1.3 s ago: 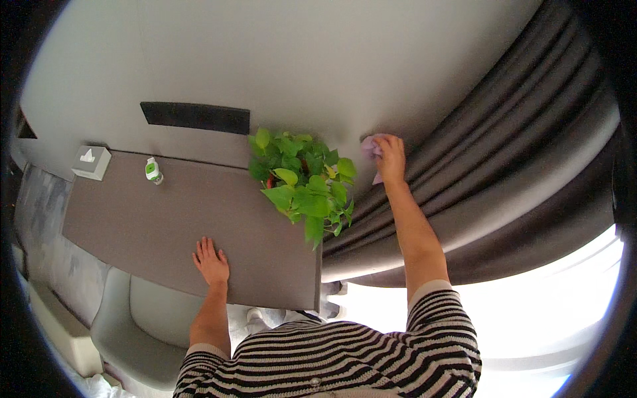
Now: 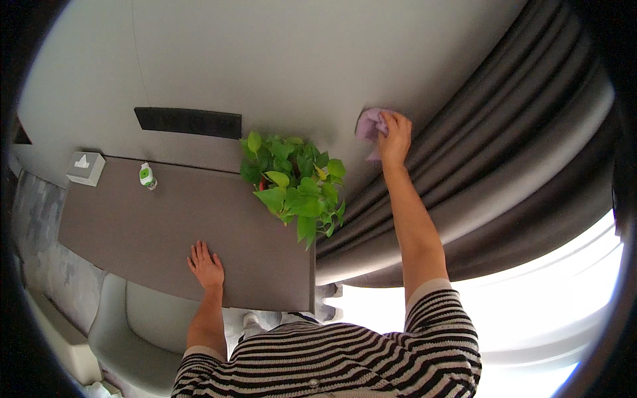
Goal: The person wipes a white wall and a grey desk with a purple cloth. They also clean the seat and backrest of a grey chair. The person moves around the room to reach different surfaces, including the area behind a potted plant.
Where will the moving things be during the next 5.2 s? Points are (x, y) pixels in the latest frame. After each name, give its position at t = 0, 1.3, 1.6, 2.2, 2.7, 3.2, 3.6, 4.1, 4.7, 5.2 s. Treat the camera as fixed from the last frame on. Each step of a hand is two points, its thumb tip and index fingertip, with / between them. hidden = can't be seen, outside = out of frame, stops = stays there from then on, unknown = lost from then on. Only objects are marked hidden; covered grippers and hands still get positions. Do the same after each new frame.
purple cloth: (372, 123) (308, 128) (312, 127) (304, 118) (310, 134) (306, 128) (307, 127) (308, 120) (307, 133) (306, 128)
right hand: (380, 133)/(381, 116) (314, 132)/(306, 122) (319, 130)/(310, 119) (318, 125)/(309, 111) (322, 139)/(316, 128) (322, 136)/(314, 122) (322, 129)/(315, 115) (321, 129)/(315, 116) (321, 137)/(317, 127) (321, 131)/(313, 116)

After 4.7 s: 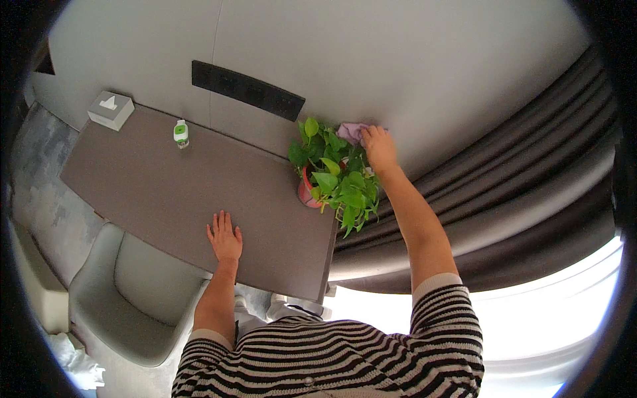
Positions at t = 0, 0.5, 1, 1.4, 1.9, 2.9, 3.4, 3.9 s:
purple cloth: (354, 132) (356, 128) (355, 127) (367, 123) (305, 234) (306, 280) (332, 329) (372, 301)
left hand: (235, 228)/(226, 213) (234, 229)/(225, 214) (233, 230)/(225, 215) (240, 233)/(234, 218) (236, 247)/(232, 230) (278, 296)/(286, 278) (272, 288)/(282, 271) (310, 291)/(317, 272)
right hand: (367, 139)/(365, 130) (370, 134)/(366, 119) (368, 134)/(366, 118) (372, 142)/(375, 120) (302, 241)/(309, 226) (303, 294)/(303, 283) (332, 331)/(343, 317) (376, 298)/(383, 293)

